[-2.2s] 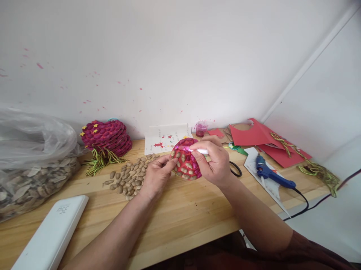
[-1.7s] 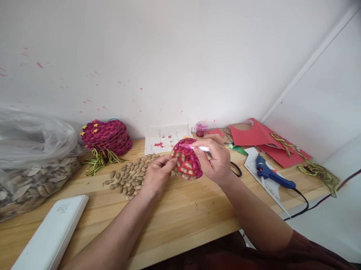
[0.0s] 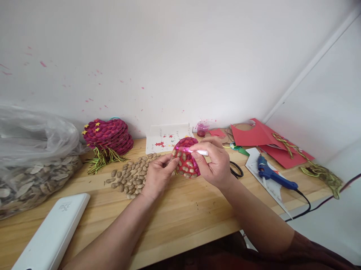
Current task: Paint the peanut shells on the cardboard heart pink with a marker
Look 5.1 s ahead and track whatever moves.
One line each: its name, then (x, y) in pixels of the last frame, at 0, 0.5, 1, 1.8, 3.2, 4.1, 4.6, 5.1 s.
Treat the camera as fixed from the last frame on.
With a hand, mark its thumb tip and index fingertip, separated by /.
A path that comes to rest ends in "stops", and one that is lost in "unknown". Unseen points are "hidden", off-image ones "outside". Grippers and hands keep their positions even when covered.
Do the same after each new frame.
white marker with pink tip: (195, 151) (194, 152) (197, 150) (222, 117) (205, 121) (197, 145) (199, 149) (197, 154)
left hand: (182, 158)/(182, 156) (181, 158)/(182, 156) (182, 158)/(182, 157) (182, 159)/(181, 159) (186, 164)/(184, 164) (183, 161)/(183, 158) stops
right hand: (195, 151)/(191, 150) (194, 152)/(190, 151) (196, 150)/(191, 149) (221, 113)/(219, 116) (202, 120)/(204, 122) (196, 141)/(195, 144) (200, 148)/(197, 147) (196, 153)/(194, 153)

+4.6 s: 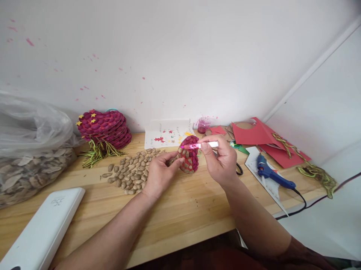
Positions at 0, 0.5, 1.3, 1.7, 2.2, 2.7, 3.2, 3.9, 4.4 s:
white marker with pink tip: (202, 146) (201, 151) (199, 157) (202, 156) (204, 152) (203, 151) (198, 154) stops
right hand: (204, 144)/(200, 143) (200, 149)/(198, 149) (196, 156)/(195, 157) (199, 154)/(198, 154) (203, 150)/(202, 150) (202, 151)/(200, 150) (198, 153)/(195, 153) stops

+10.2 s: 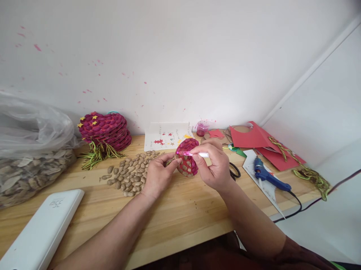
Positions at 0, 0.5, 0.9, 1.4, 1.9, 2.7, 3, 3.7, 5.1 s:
white marker with pink tip: (195, 154) (201, 150) (202, 149) (200, 151) (194, 154) (194, 154) (195, 154) stops
right hand: (196, 154)/(193, 154) (200, 150)/(196, 150) (200, 149)/(196, 148) (199, 151)/(195, 151) (196, 154)/(192, 154) (195, 154)/(191, 154) (196, 153)/(192, 153) stops

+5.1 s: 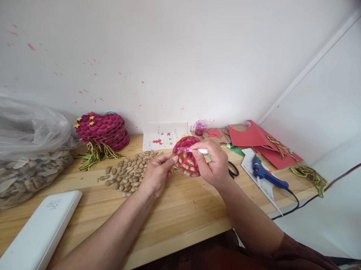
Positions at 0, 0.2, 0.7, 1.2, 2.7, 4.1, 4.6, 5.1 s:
white marker with pink tip: (195, 151) (194, 152) (195, 152) (193, 153) (205, 120) (207, 118) (198, 142) (199, 144)
left hand: (182, 157)/(180, 156) (182, 158)/(179, 157) (182, 158)/(180, 156) (183, 157)/(180, 157) (183, 161)/(183, 161) (185, 163)/(184, 165) (184, 161)/(182, 160) (180, 160)/(181, 158)
right hand: (196, 151)/(191, 151) (195, 151)/(191, 152) (194, 153)/(191, 152) (194, 153)/(190, 153) (203, 119)/(204, 124) (207, 117)/(206, 120) (198, 138)/(197, 142) (199, 142)/(196, 143)

